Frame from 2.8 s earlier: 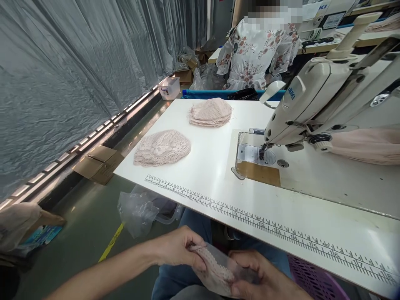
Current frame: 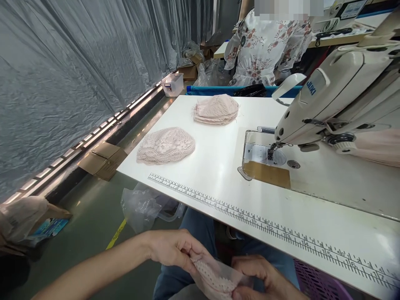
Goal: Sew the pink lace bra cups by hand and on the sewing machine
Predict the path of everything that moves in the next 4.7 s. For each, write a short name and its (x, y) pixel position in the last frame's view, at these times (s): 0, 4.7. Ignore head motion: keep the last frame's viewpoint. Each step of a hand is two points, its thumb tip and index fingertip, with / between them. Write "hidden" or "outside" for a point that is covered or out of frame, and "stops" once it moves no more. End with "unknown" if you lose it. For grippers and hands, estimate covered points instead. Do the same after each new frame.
pink lace bra cup with mesh lining: (217, 278) (212, 285)
left hand: (203, 285)/(220, 269) (200, 286)/(206, 277)

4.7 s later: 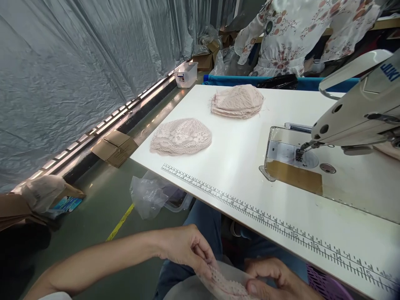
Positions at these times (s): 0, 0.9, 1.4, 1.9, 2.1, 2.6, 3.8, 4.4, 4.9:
pink lace bra cup with mesh lining: (226, 283) (232, 284) (233, 285) (235, 284) (236, 287) (220, 237) (241, 272) (236, 276) (240, 280)
left hand: (216, 284)/(218, 273) (222, 266)/(219, 269) (229, 281)/(227, 272) (231, 278)/(228, 270) (232, 276)/(228, 272) (227, 226)/(212, 229) (241, 281)/(227, 269) (228, 267)/(229, 269) (232, 286)/(230, 275)
right hand: (241, 280)/outside (249, 296)/outside (249, 280)/(252, 299) (248, 286)/(250, 295) (246, 281)/(249, 295) unknown

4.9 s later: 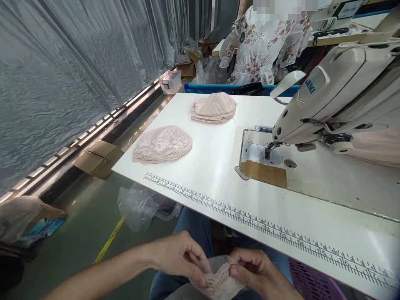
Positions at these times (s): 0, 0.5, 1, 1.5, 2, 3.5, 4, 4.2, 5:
pink lace bra cup with mesh lining: (221, 280) (220, 281) (225, 280) (222, 282) (222, 286) (220, 285) (217, 295) (220, 296) (223, 292)
left hand: (211, 287)/(213, 277) (209, 278)/(211, 276) (216, 297)/(218, 281) (212, 291)/(212, 281) (215, 292)/(215, 285) (205, 271)/(217, 281) (204, 280)/(213, 291) outside/(217, 290) outside/(217, 295)
right hand: (229, 269)/(226, 278) (234, 265)/(234, 277) (235, 271)/(235, 282) (230, 283)/(232, 292) (229, 296)/(229, 295) unknown

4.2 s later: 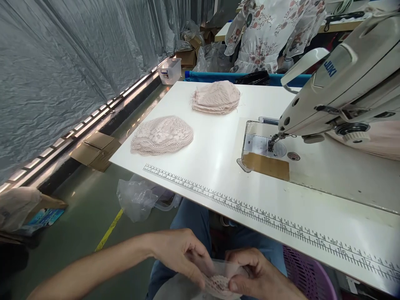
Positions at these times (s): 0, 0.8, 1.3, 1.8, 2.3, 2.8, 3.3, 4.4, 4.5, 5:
pink lace bra cup with mesh lining: (220, 282) (223, 278) (221, 275) (216, 272) (217, 273) (223, 266) (222, 263) stops
left hand: (209, 298)/(217, 276) (214, 291)/(216, 280) (213, 275)/(214, 271) (212, 272)/(210, 268) (213, 276)/(209, 270) (217, 292)/outside (214, 284)/(204, 294) (224, 246)/(209, 248) (222, 245)/(209, 246) (217, 245)/(204, 247)
right hand: (227, 288)/(226, 290) (236, 282)/(239, 288) (237, 265)/(239, 275) (232, 255)/(232, 261) (224, 276)/(226, 266) (247, 268)/(243, 273) (247, 263)/(239, 262) (246, 255)/(230, 240) (242, 269)/(229, 243) (247, 266)/(235, 252)

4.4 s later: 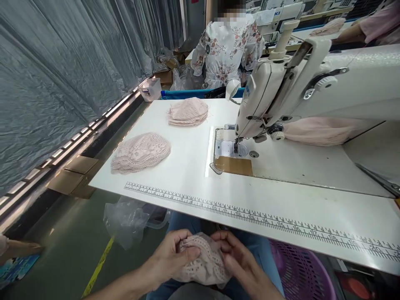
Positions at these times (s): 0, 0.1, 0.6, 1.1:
left hand: (202, 247)/(193, 253) (200, 246)/(192, 252) (196, 247)/(188, 254) (196, 254)/(187, 260)
right hand: (222, 250)/(210, 241) (219, 265)/(210, 244) (223, 261)/(214, 251) (223, 253)/(216, 266)

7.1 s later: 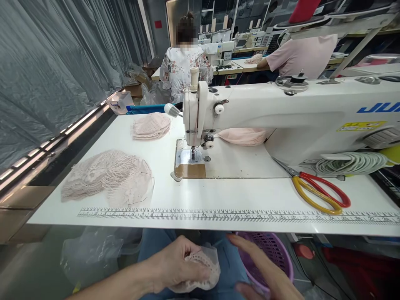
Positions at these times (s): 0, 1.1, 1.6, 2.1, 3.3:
pink lace bra cup with mesh lining: (201, 270) (197, 271) (196, 267) (201, 275) (190, 282)
left hand: (215, 279)/(200, 278) (204, 290)/(186, 277) (193, 278)/(200, 285) (195, 269)/(193, 278) outside/(165, 285)
right hand: (229, 289)/(222, 239) (202, 296)/(216, 283) outside/(213, 284) unknown

